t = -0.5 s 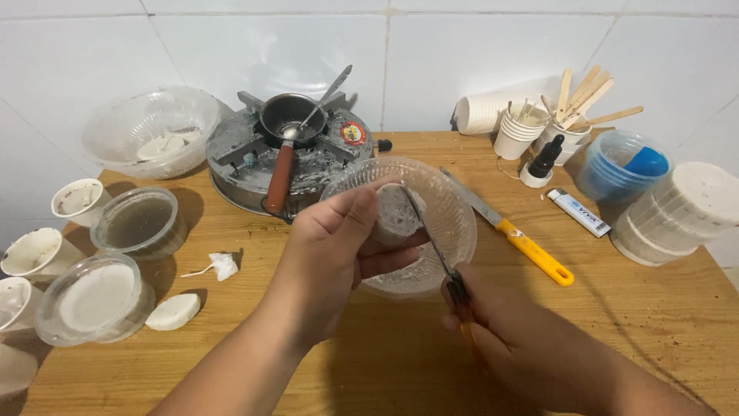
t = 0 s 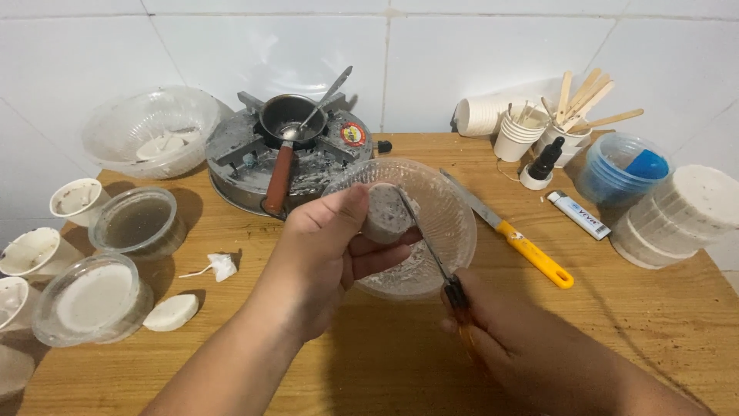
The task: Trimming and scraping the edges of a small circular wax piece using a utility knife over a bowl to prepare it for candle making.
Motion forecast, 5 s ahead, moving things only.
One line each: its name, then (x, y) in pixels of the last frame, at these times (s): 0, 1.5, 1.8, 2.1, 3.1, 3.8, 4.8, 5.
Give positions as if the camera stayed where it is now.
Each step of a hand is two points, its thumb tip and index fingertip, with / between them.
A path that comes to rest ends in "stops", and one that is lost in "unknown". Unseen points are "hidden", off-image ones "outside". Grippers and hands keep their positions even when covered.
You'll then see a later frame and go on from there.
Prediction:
small round grey wax piece: (387, 213) (391, 248) (375, 247) (357, 237) (322, 225) (370, 207) (375, 202) (375, 196)
orange-handled scissors: (449, 282) (475, 264) (458, 262) (463, 251) (474, 233) (473, 235) (525, 252) (530, 213)
left hand: (363, 190)/(398, 201) (377, 238)/(317, 144) (354, 230)/(333, 163) (336, 212)/(340, 173) (292, 202)/(352, 182) (369, 193)/(329, 143) (396, 222)/(372, 156) (394, 218)/(367, 153)
right hand: (454, 320)/(439, 322) (475, 292)/(436, 231) (470, 291)/(441, 232) (471, 277)/(446, 226) (486, 265)/(463, 212) (479, 267)/(459, 216) (532, 270)/(483, 249) (521, 227)/(495, 200)

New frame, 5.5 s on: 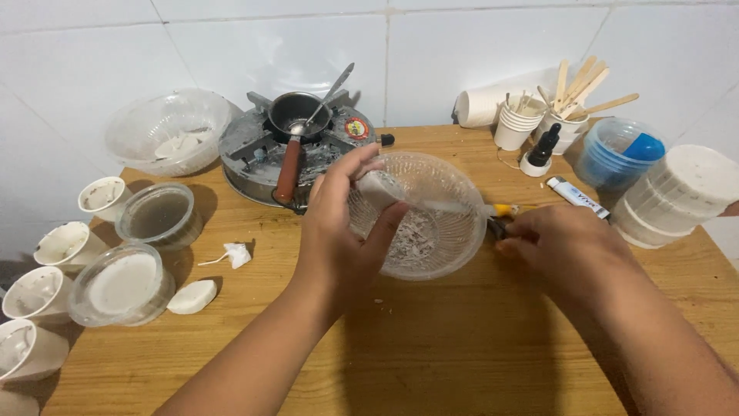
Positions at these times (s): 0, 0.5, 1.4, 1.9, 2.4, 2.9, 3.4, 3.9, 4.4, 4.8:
small round grey wax piece: (380, 191) (377, 188) (378, 188) (379, 190) (371, 186) (403, 205) (403, 202) (400, 207) (407, 203) (392, 200)
left hand: (401, 206)/(372, 150) (399, 201)/(368, 146) (399, 201)/(370, 145) (401, 204)/(367, 149) (394, 194)/(357, 138) (421, 222)/(393, 166) (423, 227)/(391, 171) (425, 229)/(383, 169) (425, 228)/(400, 170) (392, 197)/(383, 146)
right hand: (507, 249)/(515, 253) (430, 350)/(399, 334) (421, 341)/(376, 311) (424, 338)/(381, 315) (440, 303)/(406, 290) (467, 204)/(469, 205) (510, 179)/(514, 173) (494, 244)/(484, 230) (511, 256)/(529, 255) (510, 257)/(522, 256)

